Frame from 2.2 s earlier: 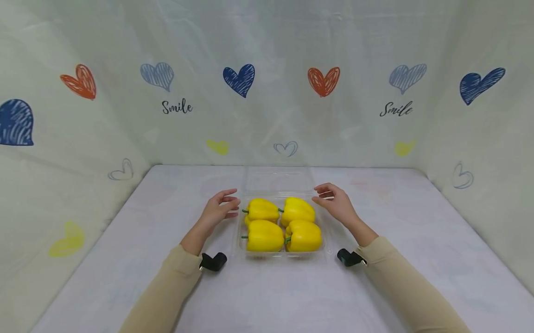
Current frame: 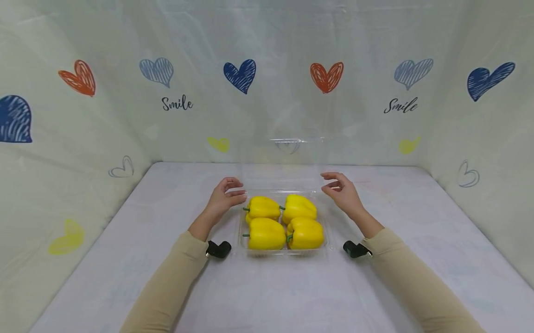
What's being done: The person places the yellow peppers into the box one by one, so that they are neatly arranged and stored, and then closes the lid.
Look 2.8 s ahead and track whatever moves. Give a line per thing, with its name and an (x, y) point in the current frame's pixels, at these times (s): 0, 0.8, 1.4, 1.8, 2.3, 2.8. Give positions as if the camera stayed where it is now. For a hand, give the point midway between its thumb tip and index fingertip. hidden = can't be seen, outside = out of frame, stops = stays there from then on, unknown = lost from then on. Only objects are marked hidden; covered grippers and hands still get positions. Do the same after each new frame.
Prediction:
left hand: (239, 190) (234, 198) (236, 216) (237, 214) (238, 226) (241, 227)
right hand: (321, 182) (326, 198) (325, 213) (328, 223) (327, 228) (328, 229)

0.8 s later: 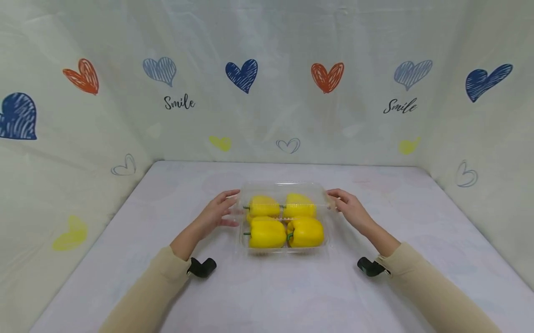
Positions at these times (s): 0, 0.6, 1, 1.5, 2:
left hand: (235, 196) (237, 214) (238, 212) (239, 224) (242, 225)
right hand: (326, 197) (325, 212) (328, 221) (327, 226) (328, 227)

